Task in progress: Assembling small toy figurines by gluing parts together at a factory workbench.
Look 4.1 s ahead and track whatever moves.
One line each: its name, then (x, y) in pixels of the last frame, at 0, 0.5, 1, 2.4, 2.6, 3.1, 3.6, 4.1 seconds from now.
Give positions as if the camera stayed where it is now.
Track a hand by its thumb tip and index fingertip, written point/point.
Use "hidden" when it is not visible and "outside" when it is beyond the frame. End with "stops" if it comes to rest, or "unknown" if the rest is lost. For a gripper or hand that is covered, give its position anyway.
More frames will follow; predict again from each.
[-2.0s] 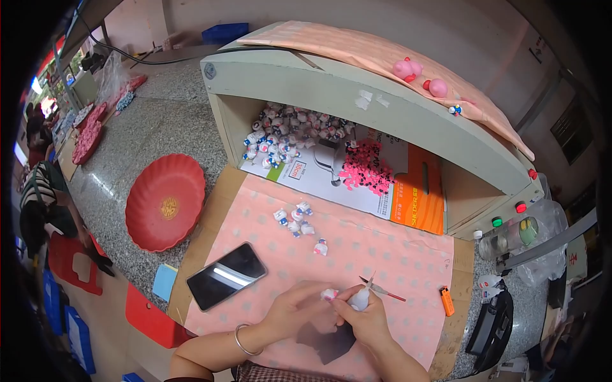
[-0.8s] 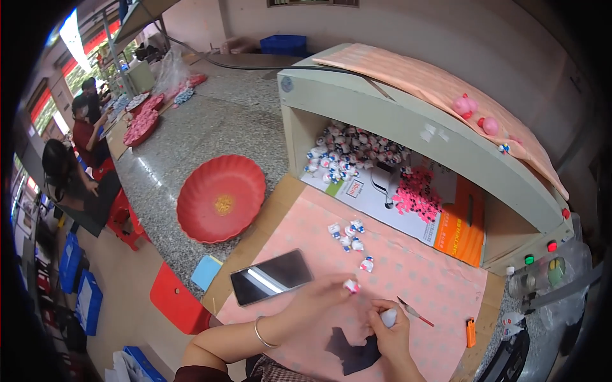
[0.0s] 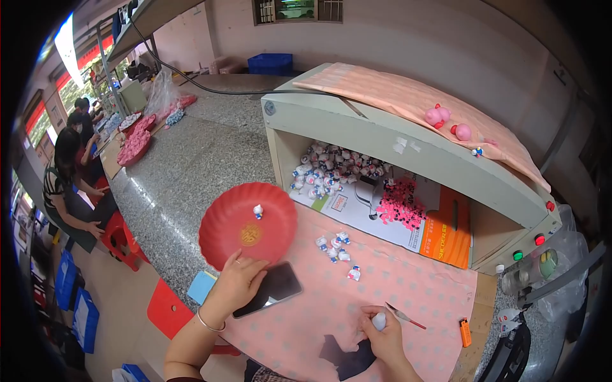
small white glue bottle: (380, 321) (397, 309) (404, 305) (426, 272) (427, 267) (428, 274) (414, 299) (392, 303)
bunch of white cat figurines: (312, 179) (325, 165) (334, 187) (338, 254) stops
left hand: (261, 272)/(264, 262) (349, 172)/(337, 150) (363, 177)/(350, 162) (376, 128)/(377, 119) (381, 131)/(382, 121) (365, 142)/(368, 133) (293, 211)/(292, 210) (303, 277)/(306, 267)
right hand: (364, 319)/(366, 313) (384, 309)/(386, 303) (390, 304)/(393, 297) (416, 266)/(419, 260) (417, 262)/(420, 256) (419, 272)/(422, 265) (400, 297)/(403, 292) (383, 308)/(393, 294)

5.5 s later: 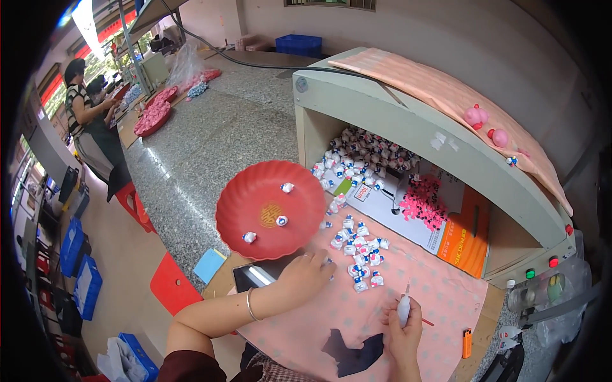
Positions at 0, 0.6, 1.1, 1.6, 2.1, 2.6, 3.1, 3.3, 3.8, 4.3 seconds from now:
small white glue bottle: (404, 309) (418, 308) (411, 307) (458, 283) (442, 242) (428, 211) (428, 208) (458, 238) (416, 318) (415, 315)
white cat figurine: hidden (382, 298) (399, 301) (378, 290) hidden hidden hidden hidden (383, 295) (382, 290)
white cat figurine: hidden (366, 305) (368, 300) (369, 296) (356, 279) (358, 277) (363, 282) (364, 286) (365, 297) hidden
left hand: (322, 280)/(330, 266) (380, 289)/(385, 296) (392, 299)/(399, 294) (376, 282)/(384, 280) (360, 267)/(369, 266) (363, 266)/(372, 266) (366, 270)/(376, 268) (367, 279)/(378, 271) (378, 303)/(385, 288) (377, 297)/(385, 282)
right hand: (394, 313)/(404, 299) (404, 309)/(418, 290) (399, 308)/(407, 300) (445, 282)/(453, 271) (427, 183)/(430, 170) (424, 216)/(424, 202) (424, 217)/(424, 200) (449, 245)/(455, 232) (418, 321)/(422, 314) (413, 318)/(423, 312)

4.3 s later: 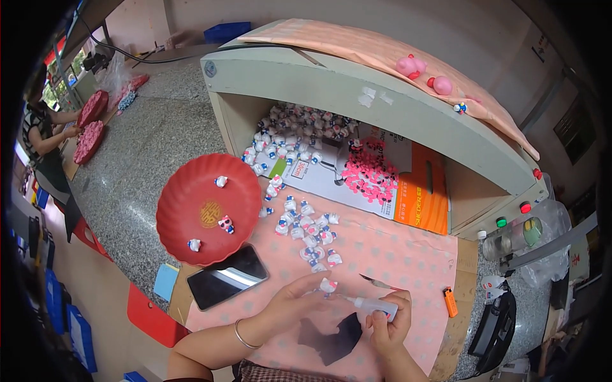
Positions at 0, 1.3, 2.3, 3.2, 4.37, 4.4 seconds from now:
small white glue bottle: (375, 308) (375, 300) (372, 302) (359, 298) (396, 210) (393, 204)
right hand: (373, 311)/(383, 302) (373, 302)/(384, 294) (370, 304)/(380, 296) (357, 301)/(365, 294) (391, 221)/(392, 216) (388, 212)/(391, 206)

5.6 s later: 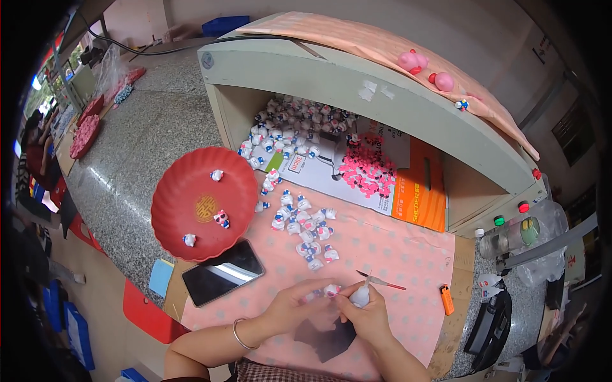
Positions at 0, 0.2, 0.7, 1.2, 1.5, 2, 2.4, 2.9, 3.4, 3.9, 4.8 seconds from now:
small white glue bottle: (361, 296) (358, 294) (362, 296) (356, 291) (330, 301) (322, 329) (315, 353) outside (372, 293) (381, 296) (375, 300)
white cat figurine: (331, 290) (330, 290) (328, 289) (327, 288) (325, 288) (258, 230) (200, 247) stops
white cat figurine: (312, 296) (310, 292) hidden hidden hidden (157, 329) (204, 327) (268, 316) (327, 298) (326, 298) (324, 277)
left hand: (324, 300)/(331, 281) (324, 297)/(331, 280) (327, 293)/(337, 279) (321, 290)/(330, 278) (293, 299)/(305, 286) (143, 315)/(158, 300) outside/(223, 378) outside/(274, 367) (319, 307)/(328, 288) (317, 306)/(325, 287) (313, 284)/(324, 268)
right hand: (338, 299)/(340, 295) (336, 295)/(340, 289) (339, 297)/(344, 286) (332, 294)/(338, 286) (304, 304)/(311, 296) outside/(266, 368) outside outside/(315, 378) (361, 302)/(377, 282) (380, 304)/(385, 288) (375, 304)/(382, 295)

